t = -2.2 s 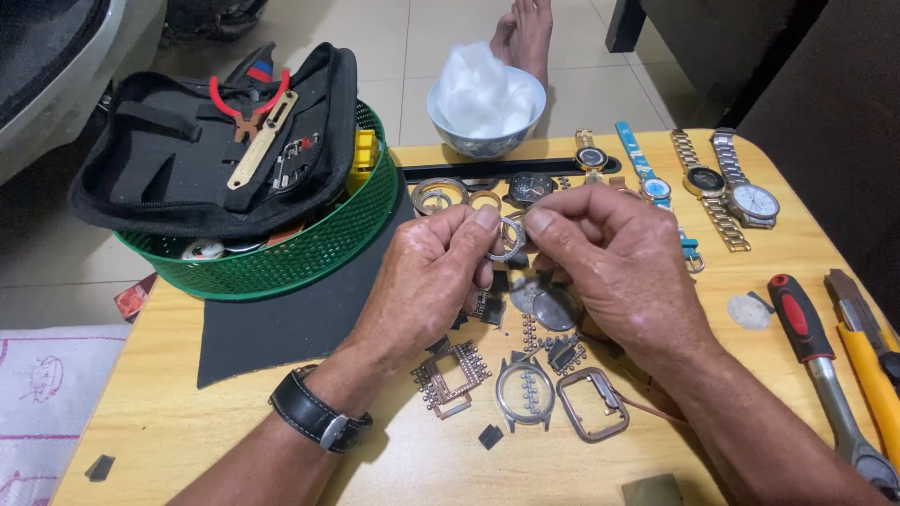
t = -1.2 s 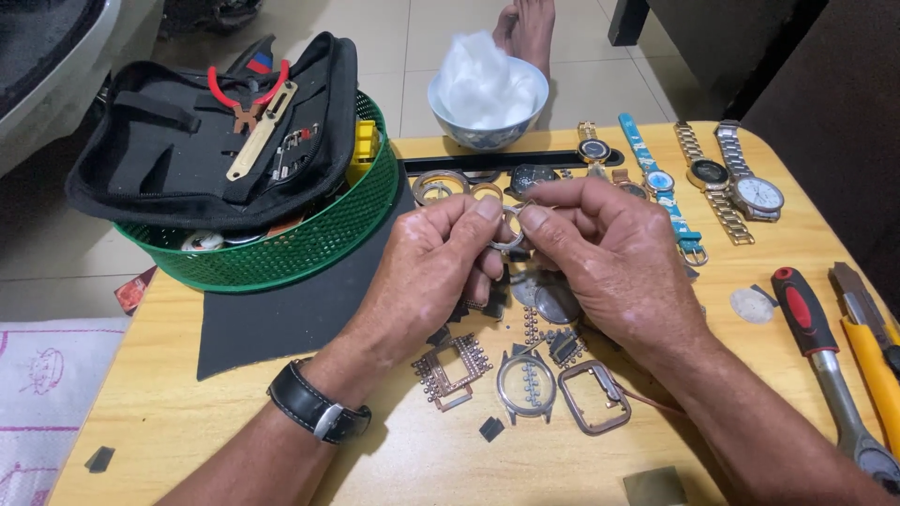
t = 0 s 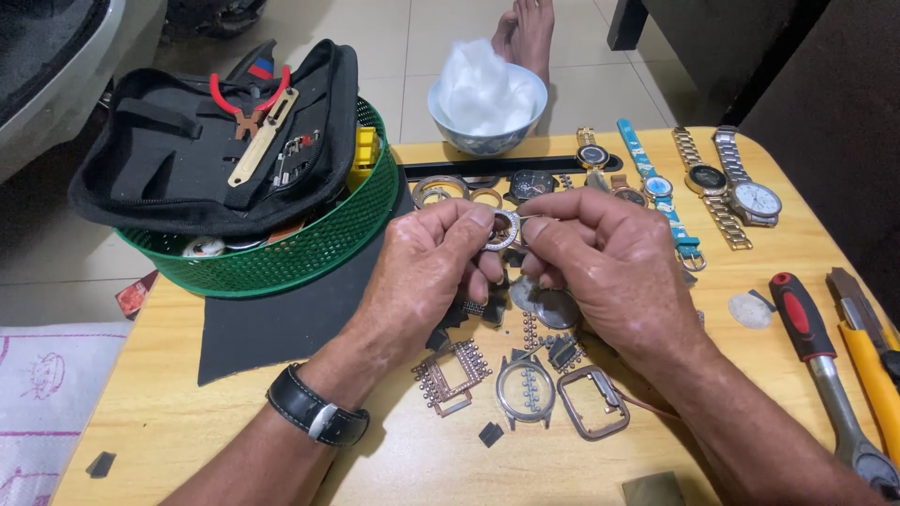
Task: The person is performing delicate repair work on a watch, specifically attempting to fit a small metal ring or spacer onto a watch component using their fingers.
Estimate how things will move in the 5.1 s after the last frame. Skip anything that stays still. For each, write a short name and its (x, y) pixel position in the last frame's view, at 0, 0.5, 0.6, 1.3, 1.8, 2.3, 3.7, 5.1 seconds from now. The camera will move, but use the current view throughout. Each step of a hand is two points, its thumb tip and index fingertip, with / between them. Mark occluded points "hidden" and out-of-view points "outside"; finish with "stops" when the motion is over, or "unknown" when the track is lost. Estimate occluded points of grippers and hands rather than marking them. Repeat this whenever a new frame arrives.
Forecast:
left hand: (488, 220)/(504, 229) (497, 228)/(512, 249) (492, 225)/(508, 238) (501, 229)/(514, 247) (499, 230)/(515, 246) (497, 223)/(511, 243) stops

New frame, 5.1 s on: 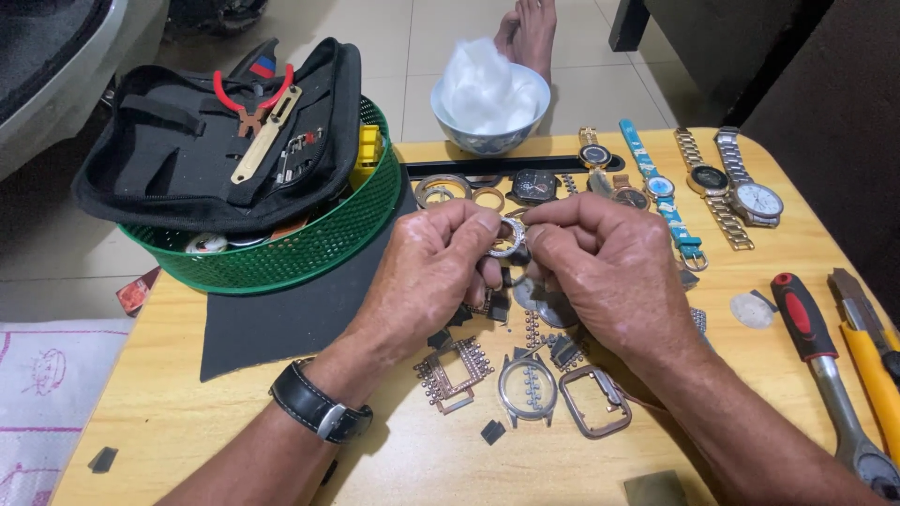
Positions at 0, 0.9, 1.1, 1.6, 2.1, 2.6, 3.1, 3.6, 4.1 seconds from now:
small silver ring-shaped watch case: (506, 236) (505, 242) (510, 247) (516, 255) (509, 241) (508, 235) (501, 235) (499, 234) (505, 239)
left hand: (493, 222)/(507, 242) (494, 227)/(511, 246) (500, 231)/(512, 252) (508, 239)/(520, 262) (498, 224)/(508, 251) (491, 215)/(511, 238) (489, 221)/(507, 226) (488, 223)/(504, 227) (497, 223)/(513, 232)
right hand: (535, 240)/(525, 222) (534, 240)/(521, 219) (537, 236)/(528, 215) (542, 237)/(529, 219) (540, 232)/(532, 212) (558, 215)/(543, 201) (540, 233)/(521, 214) (546, 228)/(535, 206) (532, 239)/(520, 219)

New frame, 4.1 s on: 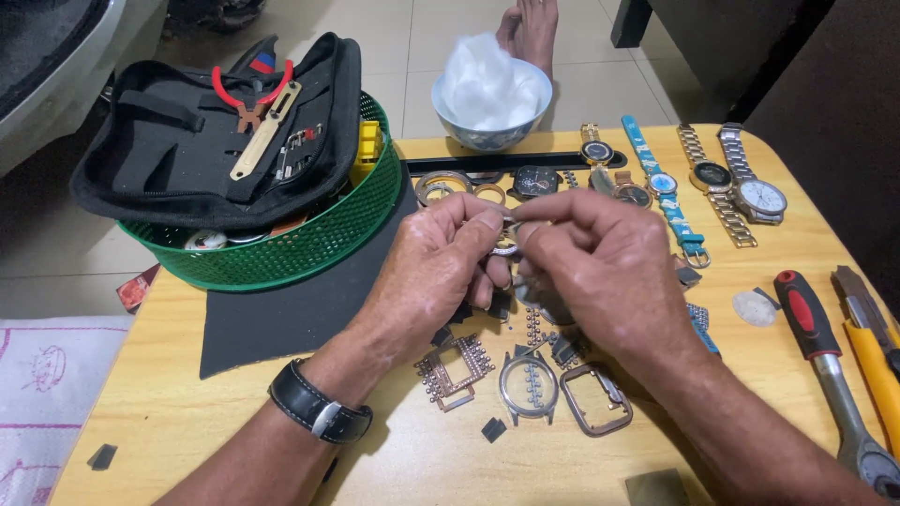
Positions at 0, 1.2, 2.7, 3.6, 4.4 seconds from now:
left hand: (497, 220)/(512, 229) (494, 218)/(512, 231) (497, 227)/(517, 225) (504, 231)/(520, 208) (500, 229)/(518, 215)

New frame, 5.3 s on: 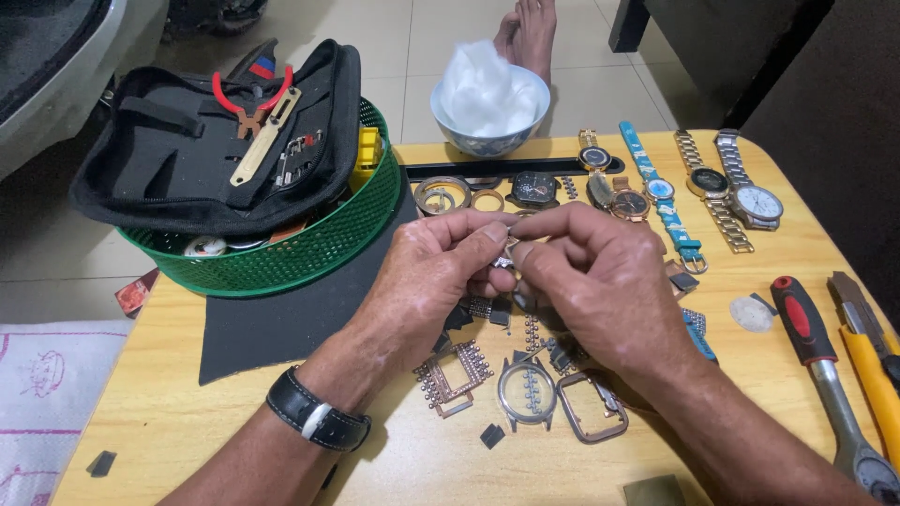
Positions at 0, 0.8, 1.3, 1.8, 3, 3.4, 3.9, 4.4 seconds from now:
small silver ring-shaped watch case: (506, 247) (513, 248) (511, 247) (505, 249) (511, 236) (516, 234) stops
small dark sandpaper piece: hidden hidden hidden hidden (553, 219) (533, 230) (525, 233) (517, 236)
left hand: (501, 238)/(518, 228) (501, 240)/(517, 225) (502, 238)/(519, 227) (503, 238)/(517, 225) (497, 229)/(511, 211) (497, 228)/(507, 198) stops
right hand: (525, 257)/(512, 238) (538, 243)/(534, 218) (533, 246)/(526, 224) (523, 258)/(514, 239) (569, 217)/(557, 199) (547, 237)/(537, 216) (539, 241)/(534, 212) (532, 248)/(533, 200)

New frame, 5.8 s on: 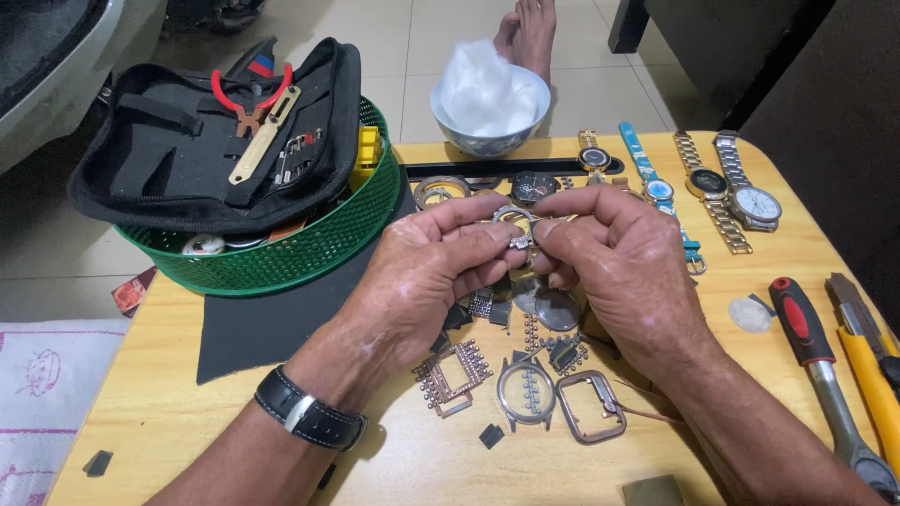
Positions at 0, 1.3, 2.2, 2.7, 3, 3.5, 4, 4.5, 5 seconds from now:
small silver ring-shaped watch case: (513, 228) (514, 230) (520, 237) (536, 232) (543, 227) (543, 227) (541, 230) stops
small dark sandpaper piece: hidden (515, 240) (537, 229) (548, 223) (559, 219) (553, 226) (552, 228) (561, 220) (559, 221)
left hand: (497, 236)/(502, 199) (498, 233)/(502, 202) (507, 232)/(515, 206) (520, 243)/(538, 197) (530, 232)/(536, 202) (530, 240)/(545, 201) (524, 236)/(539, 205) stops
right hand: (548, 234)/(540, 212) (529, 247)/(529, 214) (544, 241)/(538, 215) (560, 232)/(552, 202) (563, 232)/(568, 206) (567, 236)/(564, 219) (568, 239)/(567, 213) (574, 225)/(572, 209) (573, 230)/(575, 213)

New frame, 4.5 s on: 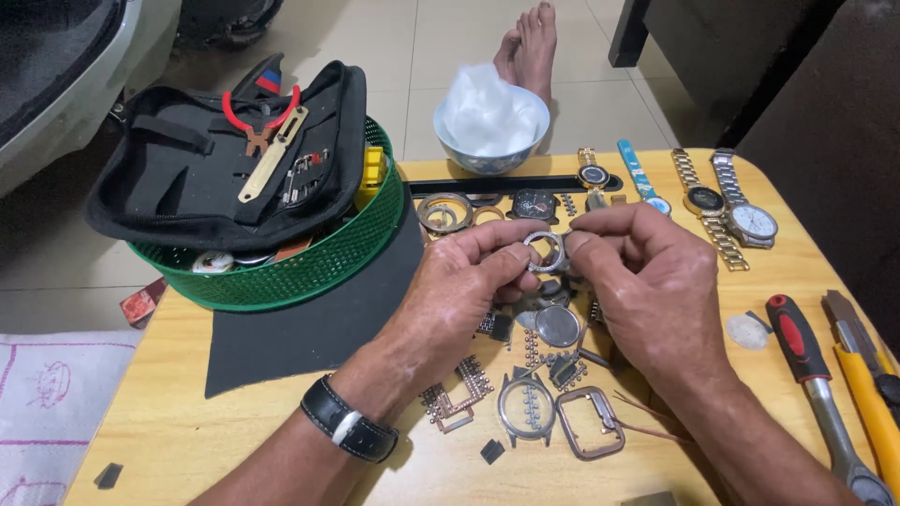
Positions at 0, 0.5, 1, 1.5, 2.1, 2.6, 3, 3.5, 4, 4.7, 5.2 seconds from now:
small dark sandpaper piece: (565, 240) (564, 242) (560, 241) (550, 249) (547, 252) (557, 241) (555, 243) (554, 242) hidden hidden hidden
left hand: (526, 257)/(544, 227) (524, 256)/(544, 226) (521, 253)/(541, 224) (516, 249)/(536, 227) (516, 251)/(539, 232) (535, 263)/(540, 219) (533, 267)/(549, 225) (528, 264)/(545, 222) (528, 255)/(539, 212) (543, 269)/(558, 245) (544, 271)/(557, 247)
right hand: (579, 247)/(577, 230) (577, 251)/(579, 234) (577, 252)/(573, 227) (564, 255)/(568, 235) (561, 260)/(564, 223) (572, 249)/(568, 238) (567, 249)/(563, 239) (567, 251)/(565, 239) (562, 252)/(558, 250) (564, 250)/(564, 244) (567, 248)/(570, 241)

